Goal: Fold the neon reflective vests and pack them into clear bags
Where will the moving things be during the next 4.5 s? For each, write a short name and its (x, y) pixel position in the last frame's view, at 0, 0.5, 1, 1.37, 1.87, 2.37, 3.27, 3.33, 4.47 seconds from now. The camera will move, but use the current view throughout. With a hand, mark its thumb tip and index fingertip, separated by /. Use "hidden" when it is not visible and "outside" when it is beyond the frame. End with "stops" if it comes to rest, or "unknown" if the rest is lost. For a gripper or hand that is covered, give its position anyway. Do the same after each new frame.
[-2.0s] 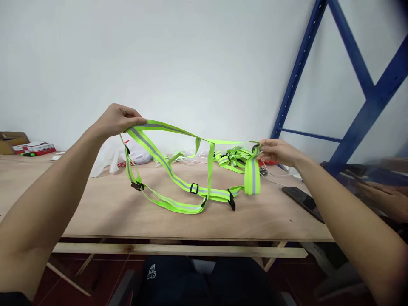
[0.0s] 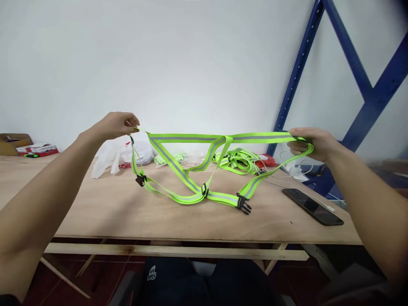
neon reflective strap vest: (207, 166) (207, 168) (192, 182) (191, 188) (190, 189) (193, 185) (194, 189) (195, 189) (200, 191)
left hand: (137, 130)/(138, 128) (137, 134)/(134, 133) (146, 158)/(140, 161) (152, 165)/(146, 168) (181, 211)/(188, 204) (168, 168)/(163, 175) (141, 150)/(136, 152) (143, 152)/(138, 151) (152, 156)/(149, 158)
right hand: (287, 133)/(296, 139) (287, 137)/(287, 140) (256, 160)/(258, 164) (239, 169)/(239, 170) (220, 204)/(214, 193) unknown

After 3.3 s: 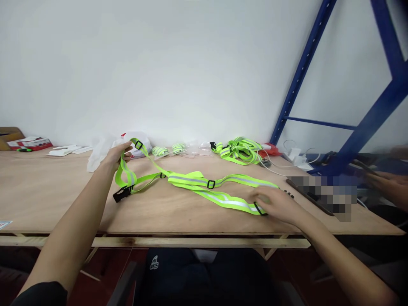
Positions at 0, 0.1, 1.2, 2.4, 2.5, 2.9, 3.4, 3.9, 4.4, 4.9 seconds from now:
neon reflective strap vest: (194, 181) (195, 181) (201, 182) (205, 182) (206, 180) (205, 171) (201, 144) (206, 154) (217, 151) (216, 150)
left hand: (136, 141)/(130, 143) (138, 143)/(133, 143) (149, 148)/(146, 150) (203, 162)/(199, 160) (202, 160)/(199, 157) (200, 141)/(204, 139) (206, 82)/(220, 70) (221, 74)/(220, 69) (226, 71)/(226, 64) (211, 71)/(213, 60)
right hand: (254, 198)/(248, 199) (242, 190)/(236, 186) unknown

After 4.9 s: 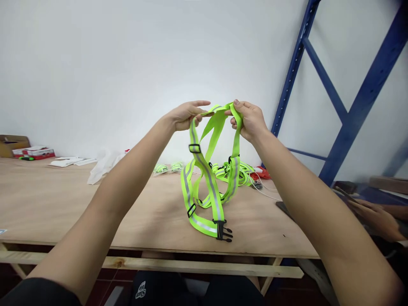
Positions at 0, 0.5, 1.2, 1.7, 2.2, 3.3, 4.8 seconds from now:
neon reflective strap vest: (210, 170) (205, 166) (204, 160) (199, 188) (197, 199) (190, 202) (190, 201)
left hand: (208, 113)/(210, 104) (181, 127)/(186, 117) (151, 96)/(156, 95) (160, 146)/(154, 147) (171, 173)/(169, 169) (148, 223)/(147, 223) (169, 238)/(172, 224)
right hand: (231, 95)/(236, 109) (231, 136)/(238, 128) (267, 124)/(264, 124) (243, 154)/(247, 158) unknown

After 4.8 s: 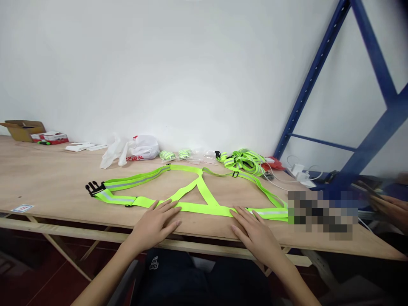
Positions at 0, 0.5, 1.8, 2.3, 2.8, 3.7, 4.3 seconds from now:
left hand: (180, 222)/(182, 210) (180, 221)/(182, 209) (180, 222)/(183, 210) (195, 210)/(199, 197) (236, 183)/(239, 168) (232, 180)/(233, 174) (273, 254)/(274, 229)
right hand: (232, 226)/(229, 212) (232, 226)/(229, 212) (204, 192)/(201, 189) (222, 190)/(217, 179) (287, 223)/(281, 216) (287, 223)/(285, 223) (291, 217)/(304, 221)

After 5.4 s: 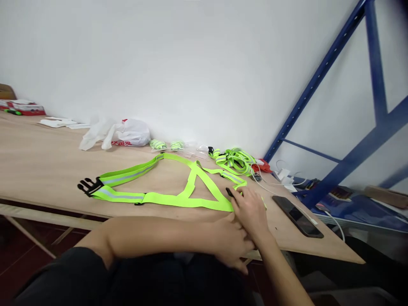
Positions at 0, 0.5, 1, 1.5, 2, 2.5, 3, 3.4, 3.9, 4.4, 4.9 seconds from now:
neon reflective strap vest: (188, 181) (186, 182) (188, 182) (200, 184) (203, 185) (202, 186) (205, 184) (204, 185) stops
left hand: (251, 269)/(258, 241) (101, 184)/(92, 175) (105, 173)/(97, 178) (191, 194)/(185, 191) (184, 213)/(191, 204) (187, 214)/(193, 201) (194, 204)/(197, 192) (193, 206)/(197, 193) (193, 206)/(197, 193) (194, 209)/(196, 198) (194, 209)/(195, 198)
right hand: (235, 193)/(230, 188) (223, 207)/(222, 201) (221, 212)/(217, 199) (220, 214)/(216, 202) (223, 215)/(218, 205) (220, 214)/(219, 198) (226, 209)/(226, 197) (223, 212)/(222, 200) (222, 212)/(221, 200) (220, 213)/(218, 202) (219, 214)/(217, 203)

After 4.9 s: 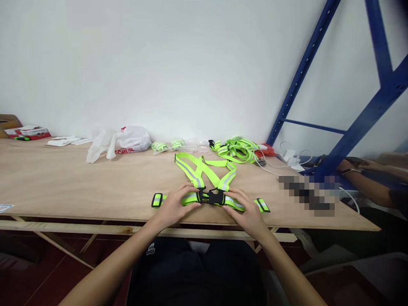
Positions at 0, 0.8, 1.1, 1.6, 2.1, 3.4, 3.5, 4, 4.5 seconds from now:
left hand: (200, 203)/(201, 192) (200, 206)/(201, 198) (200, 206)/(199, 202) (201, 206)/(202, 194) (201, 207)/(203, 198) (201, 209)/(203, 202) (201, 210)/(203, 202) (205, 195)/(203, 188) (201, 205)/(198, 203)
right hand: (225, 204)/(223, 194) (224, 206)/(222, 199) (223, 207)/(220, 195) (223, 206)/(221, 196) (222, 207)/(221, 197) (219, 209)/(218, 202) (219, 210)/(218, 202) (223, 195)/(224, 191) (219, 205)/(220, 203)

